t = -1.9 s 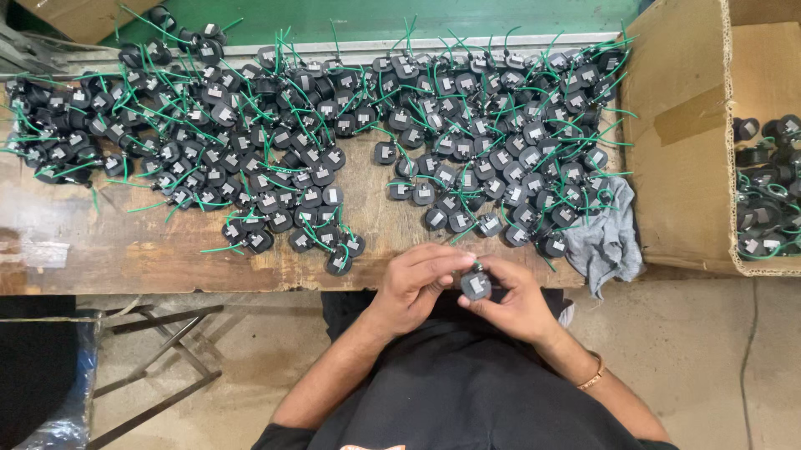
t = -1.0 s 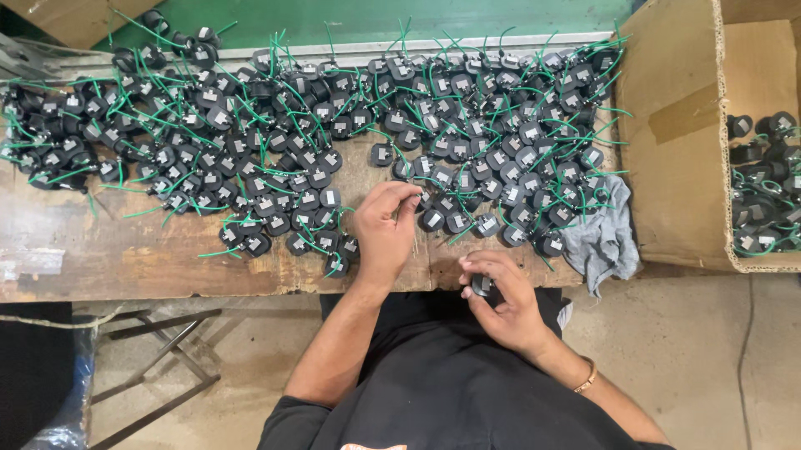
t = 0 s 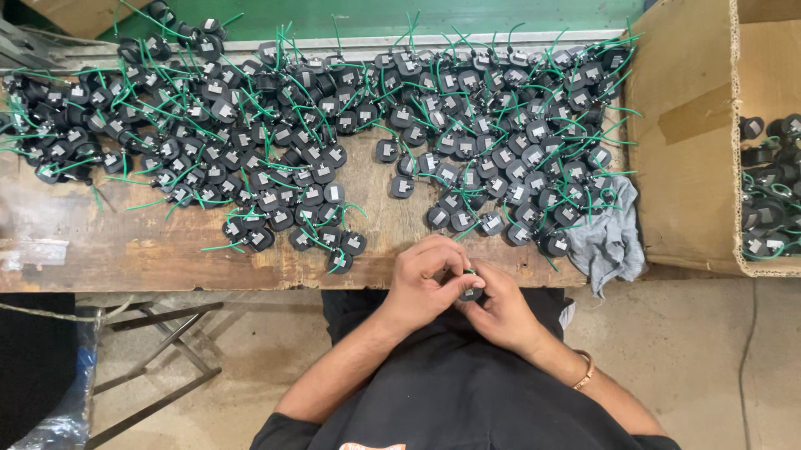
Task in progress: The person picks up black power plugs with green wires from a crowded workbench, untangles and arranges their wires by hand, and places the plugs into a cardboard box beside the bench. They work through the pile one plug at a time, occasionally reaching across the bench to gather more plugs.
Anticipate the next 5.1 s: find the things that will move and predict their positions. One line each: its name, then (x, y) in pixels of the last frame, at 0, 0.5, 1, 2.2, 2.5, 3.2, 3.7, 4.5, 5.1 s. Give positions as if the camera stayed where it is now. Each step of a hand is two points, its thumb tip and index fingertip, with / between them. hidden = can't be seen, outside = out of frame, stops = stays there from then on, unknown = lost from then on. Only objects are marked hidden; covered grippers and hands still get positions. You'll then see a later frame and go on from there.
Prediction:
black plug with green wire: (471, 289) (493, 283) (493, 281) hidden hidden hidden hidden hidden hidden
black plug with green wire: (400, 186) (400, 186) (411, 214) (467, 290) (489, 284) (517, 289) (497, 302) (507, 299) (523, 293)
black plug with green wire: (437, 216) (437, 216) (437, 216) (437, 216) (435, 215) (412, 245) (470, 292) (480, 285) (496, 280)
black plug with green wire: (387, 150) (387, 150) (387, 150) (387, 150) (387, 150) (387, 150) (387, 150) (387, 150) (381, 171)
left hand: (480, 280)/(456, 273) (425, 214)/(405, 180) (417, 221)/(416, 198) (461, 273)/(446, 269) (436, 242)/(443, 214) (419, 238)/(422, 225) (468, 280)/(464, 267) (458, 259)/(444, 245) (394, 176)/(378, 153)
right hand: (456, 300)/(459, 276) (469, 289)/(475, 263) (471, 282)/(467, 265) (453, 304)/(461, 277) (473, 301)/(472, 268) (486, 294)/(485, 267) (456, 311)/(461, 276) (467, 297)/(485, 272) (479, 296)/(492, 270)

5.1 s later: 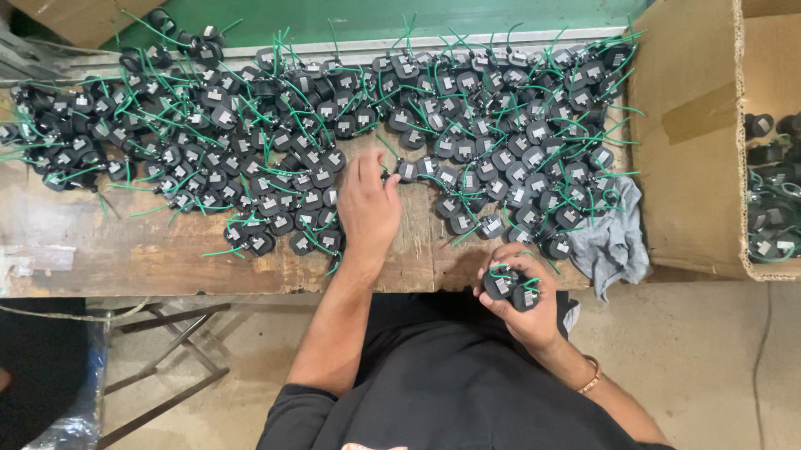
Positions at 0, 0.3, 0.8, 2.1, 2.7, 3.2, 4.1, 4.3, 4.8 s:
black plug with green wire: (526, 295) (528, 295) (529, 276) (535, 279) (534, 275) hidden hidden hidden hidden
black plug with green wire: (498, 283) (503, 283) (505, 264) (516, 262) (520, 260) (515, 258) (514, 272) (531, 266) (519, 284)
black plug with green wire: (382, 174) (381, 180) (457, 273) (494, 283) (496, 271) (494, 267) (490, 260) (505, 255) (491, 272)
black plug with green wire: (407, 171) (407, 171) (407, 171) (407, 173) (413, 189) (431, 220) (477, 295) (489, 283) (476, 299)
left hand: (395, 178)/(379, 155) (389, 173)/(385, 159) (453, 256)/(450, 257) (410, 200)/(411, 160) (417, 199)/(414, 166) (480, 289)/(510, 256) (485, 274)/(475, 262) (473, 285)/(478, 272) (478, 288)/(455, 279)
right hand: (482, 298)/(495, 272) (487, 300)/(498, 272) (510, 284)/(505, 245) (521, 283)/(510, 246) (522, 285)/(514, 243) (495, 278)/(509, 233) (495, 299)/(506, 252) (511, 288)/(526, 243) (490, 310)/(516, 266)

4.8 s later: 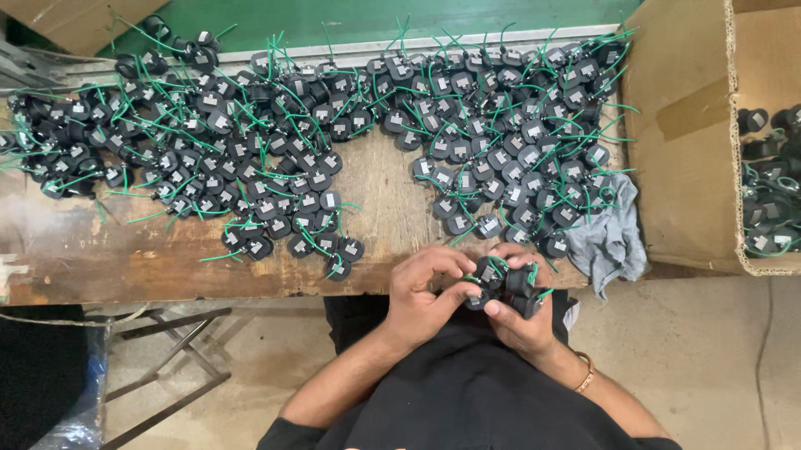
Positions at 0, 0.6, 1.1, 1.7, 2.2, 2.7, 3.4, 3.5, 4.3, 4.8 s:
black plug with green wire: (491, 271) (570, 260) hidden hidden hidden hidden hidden hidden hidden hidden
black plug with green wire: (476, 297) (546, 280) hidden hidden hidden hidden hidden hidden hidden hidden
black plug with green wire: (337, 267) (335, 265) (333, 264) (381, 263) (423, 262) (492, 291) (476, 302) (477, 293) (486, 288) hidden
black plug with green wire: (350, 250) (350, 250) (350, 250) (417, 236) (409, 213) (400, 209) (400, 209) (400, 209) (403, 221) (462, 290)
black plug with green wire: (325, 243) (325, 243) (325, 243) (350, 247) (343, 242) stops
left hand: (477, 287)/(455, 278) (354, 270)/(335, 261) (359, 262)/(325, 242) (421, 236)/(414, 228) (405, 198)/(389, 182) (457, 279)/(458, 256) (469, 306)/(475, 291) (469, 304)/(467, 289) (404, 238)/(410, 223) (445, 287)/(446, 276)
right hand: (490, 309)/(516, 264) (565, 297)/(604, 262) (747, 202)/(795, 196) (432, 304)/(429, 258) (425, 282)/(406, 266) (487, 308)/(511, 290) (471, 310)/(482, 279) (467, 304)/(486, 276) (472, 286)/(463, 275) (454, 308)/(454, 279)

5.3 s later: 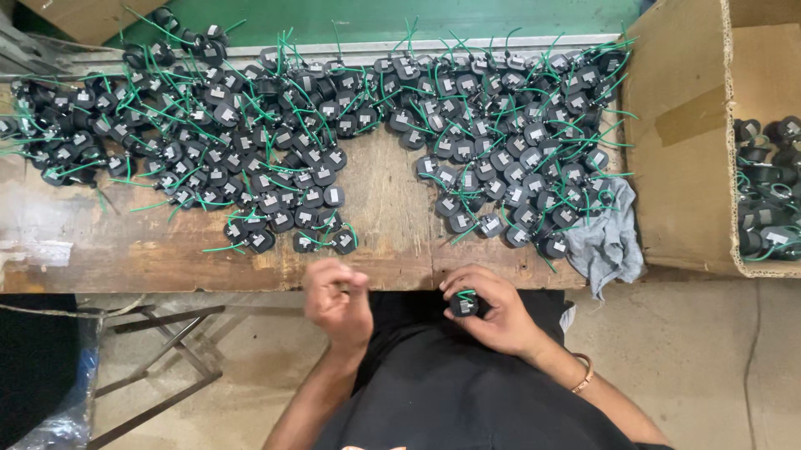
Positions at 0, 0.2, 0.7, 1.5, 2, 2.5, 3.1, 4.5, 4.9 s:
black plug with green wire: (466, 302) (471, 291) (476, 290) hidden hidden hidden hidden hidden hidden
black plug with green wire: (342, 240) (342, 240) (379, 239) (455, 295) (475, 302) (489, 298) (473, 307) (509, 287) (504, 298)
black plug with green wire: (305, 240) (305, 240) (305, 240) (305, 240) (341, 248) (408, 288) (451, 296) (490, 271) (482, 284)
black plug with green wire: (329, 219) (329, 219) (329, 219) (329, 219) (329, 219) (329, 219) (329, 219) (461, 288) (453, 296)
left hand: (366, 268)/(353, 272) (344, 245)/(319, 229) (373, 242)/(377, 233) (439, 302)/(439, 289) (375, 255)/(362, 245) (409, 275)/(405, 266) (455, 290)/(431, 284) (444, 291)/(445, 278) (447, 289)/(438, 281)
right hand: (450, 312)/(451, 296) (459, 302)/(455, 272) (460, 291)/(448, 283) (445, 314)/(450, 284) (446, 317)/(464, 293) (462, 312)/(454, 257) (440, 316)/(446, 285) (475, 291)/(473, 258) (467, 301)/(467, 271)

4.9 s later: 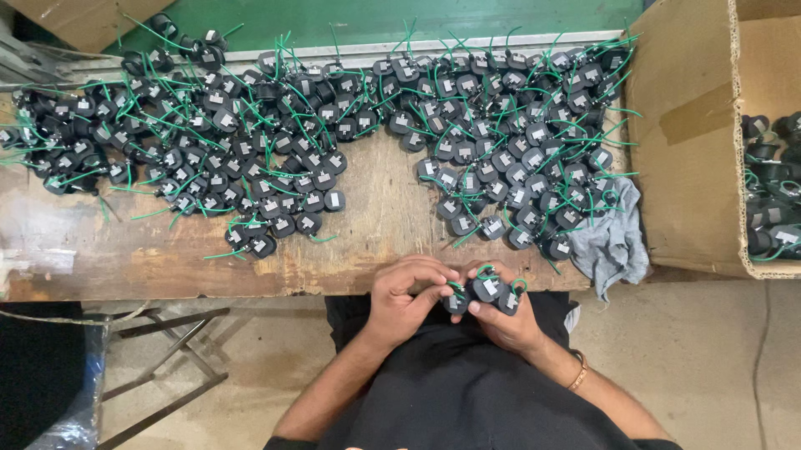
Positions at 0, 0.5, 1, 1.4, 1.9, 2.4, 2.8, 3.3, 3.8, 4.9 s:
black plug with green wire: (308, 224) (308, 224) (373, 273) (463, 289) (465, 297) (479, 288) hidden hidden hidden hidden
black plug with green wire: (448, 209) (448, 209) (448, 209) (448, 209) (448, 209) (437, 209) (460, 288) (464, 288) (474, 292) (483, 292)
black plug with green wire: (447, 180) (447, 180) (447, 180) (447, 180) (447, 180) (447, 180) (447, 180) (447, 180) (446, 182) (386, 227)
left hand: (450, 291)/(441, 283) (337, 246)/(330, 231) (382, 260)/(378, 256) (452, 277)/(455, 267) (458, 276)/(446, 271) (425, 197)/(429, 189) (452, 262)/(453, 257) (470, 285)/(458, 274) (448, 207)/(455, 194) (396, 218)/(390, 214)
right hand: (471, 303)/(470, 272) (762, 229)/(795, 222) (624, 257)/(649, 253) (463, 308)/(462, 282) (461, 308)/(463, 284) (468, 293)/(462, 272) (453, 309)/(453, 263) (460, 298)/(465, 274) (458, 304)/(461, 275) (462, 295)/(457, 289)

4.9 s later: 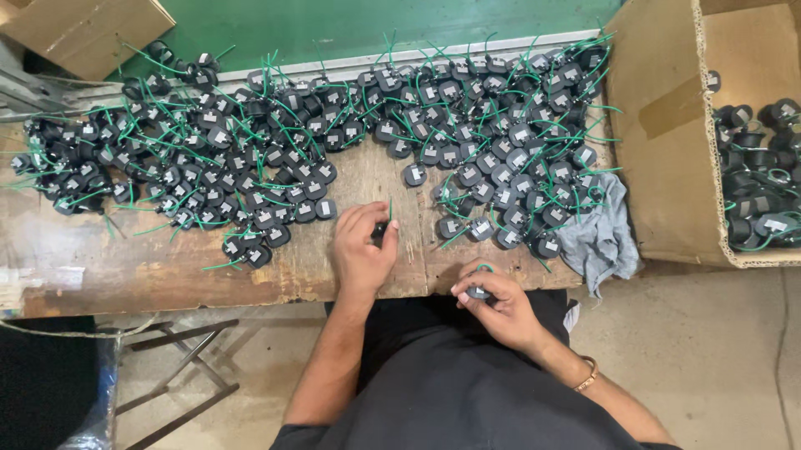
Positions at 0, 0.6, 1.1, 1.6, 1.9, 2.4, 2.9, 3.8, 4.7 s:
black plug with green wire: (380, 233) (462, 296) (465, 297) (497, 306) (498, 298) (499, 306) (514, 303) hidden hidden
black plug with green wire: (448, 228) (448, 228) (448, 228) (427, 238) (401, 242) (465, 297) (473, 293) hidden hidden
black plug with green wire: (444, 194) (444, 194) (444, 194) (444, 194) (444, 194) (444, 194) (444, 194) (435, 223) (478, 299)
left hand: (392, 223)/(386, 220) (457, 276)/(457, 259) (448, 276)/(437, 272) (438, 243)/(431, 230) (413, 254)/(406, 241) (460, 302)/(458, 289) (471, 286)/(464, 283) (438, 247)/(439, 242) (478, 295)/(461, 278)
right hand: (461, 298)/(455, 292) (456, 317)/(462, 278) (457, 317)/(471, 284) (463, 322)/(482, 302) (462, 304)/(468, 274) (462, 319)/(466, 289) (472, 312)/(479, 285) (599, 280)/(622, 278) (469, 308)/(478, 292)

